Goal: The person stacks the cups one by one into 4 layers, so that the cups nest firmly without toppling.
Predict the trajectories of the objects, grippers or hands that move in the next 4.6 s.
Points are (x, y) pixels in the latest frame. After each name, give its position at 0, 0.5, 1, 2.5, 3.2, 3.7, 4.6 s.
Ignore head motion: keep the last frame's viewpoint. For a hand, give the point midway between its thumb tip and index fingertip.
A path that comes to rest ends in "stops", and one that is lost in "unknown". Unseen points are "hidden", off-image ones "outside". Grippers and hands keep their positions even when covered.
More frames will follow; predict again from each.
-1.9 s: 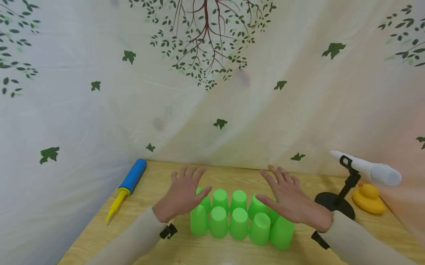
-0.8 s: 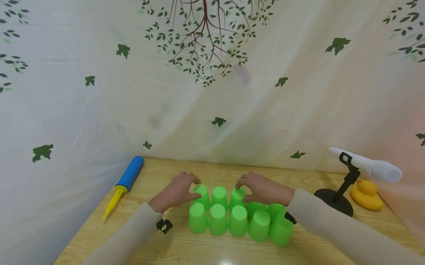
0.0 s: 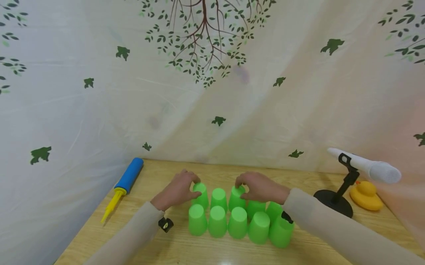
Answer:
green plastic cup: (201, 196) (203, 183) (203, 179) (208, 171) stops
green plastic cup: (237, 197) (236, 186) (230, 178) (222, 171) stops
left hand: (201, 190) (202, 176) (203, 171) (206, 165) (204, 162) (210, 175) (218, 191)
right hand: (239, 194) (237, 178) (231, 170) (222, 165) (225, 160) (232, 158) (255, 189)

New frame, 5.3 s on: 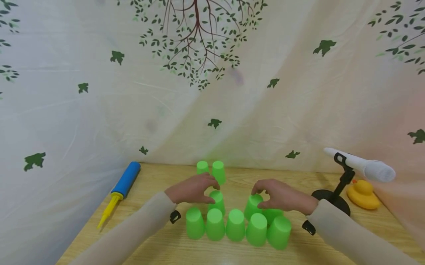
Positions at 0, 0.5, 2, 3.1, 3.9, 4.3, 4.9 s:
green plastic cup: (216, 202) (217, 202) (228, 174) (235, 176) stops
green plastic cup: (254, 206) (253, 206) (253, 181) (254, 180) (252, 175) stops
left hand: (217, 197) (217, 197) (230, 167) (237, 168) stops
right hand: (255, 201) (255, 202) (254, 174) (255, 173) (255, 169) stops

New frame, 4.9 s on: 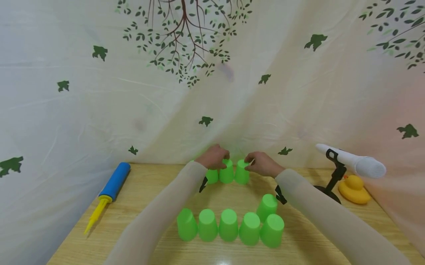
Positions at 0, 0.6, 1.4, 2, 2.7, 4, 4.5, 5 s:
green plastic cup: (187, 225) (187, 225) (187, 225) (187, 225) (187, 224) (185, 215) (186, 193) (193, 174)
green plastic cup: (267, 207) (267, 207) (267, 207) (267, 207) (266, 207) (268, 203) (262, 186) (250, 172)
left hand: (227, 164) (222, 157) (185, 183) (185, 214) (187, 217) (184, 208) (185, 187) (191, 168)
right hand: (245, 166) (251, 162) (262, 187) (272, 206) (271, 204) (272, 199) (266, 183) (253, 167)

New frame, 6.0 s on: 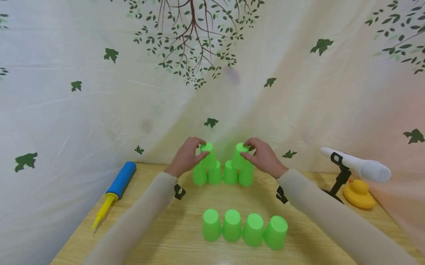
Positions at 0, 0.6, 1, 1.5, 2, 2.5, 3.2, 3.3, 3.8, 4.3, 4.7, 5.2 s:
left hand: (208, 149) (209, 148) (208, 147) (207, 148) (207, 148) (207, 149) (196, 150) (193, 152) (191, 173) (207, 205) (212, 217) (213, 220)
right hand: (243, 150) (241, 151) (241, 150) (242, 150) (242, 150) (242, 150) (251, 153) (253, 156) (252, 177) (252, 212) (252, 225) (254, 228)

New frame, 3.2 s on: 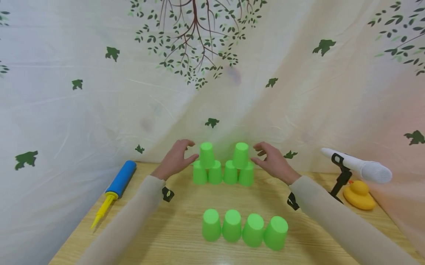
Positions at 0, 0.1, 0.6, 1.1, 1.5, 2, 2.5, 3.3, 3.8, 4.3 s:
green plastic cup: (211, 225) (211, 225) (211, 225) (211, 225) (211, 225) (212, 225) (212, 224) (220, 176) (225, 154) (224, 153)
left hand: (197, 150) (194, 152) (192, 173) (208, 205) (214, 217) (215, 220) (214, 217) (220, 170) (227, 147) (226, 146)
right hand: (252, 153) (254, 156) (254, 177) (254, 211) (255, 225) stops

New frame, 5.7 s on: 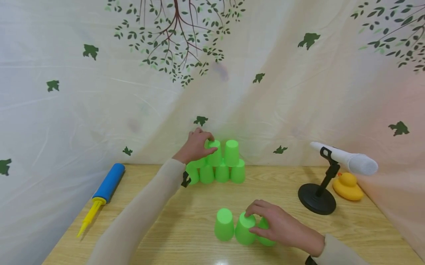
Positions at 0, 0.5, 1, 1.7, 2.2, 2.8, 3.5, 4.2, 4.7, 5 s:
green plastic cup: (245, 228) (246, 229) (245, 217) (238, 171) (234, 139) (224, 133) stops
left hand: (216, 146) (212, 144) (195, 141) (191, 149) (193, 150) (193, 151) stops
right hand: (247, 225) (248, 224) (248, 210) (245, 166) (238, 133) (225, 126) (224, 125) (227, 127) (224, 161) (223, 202)

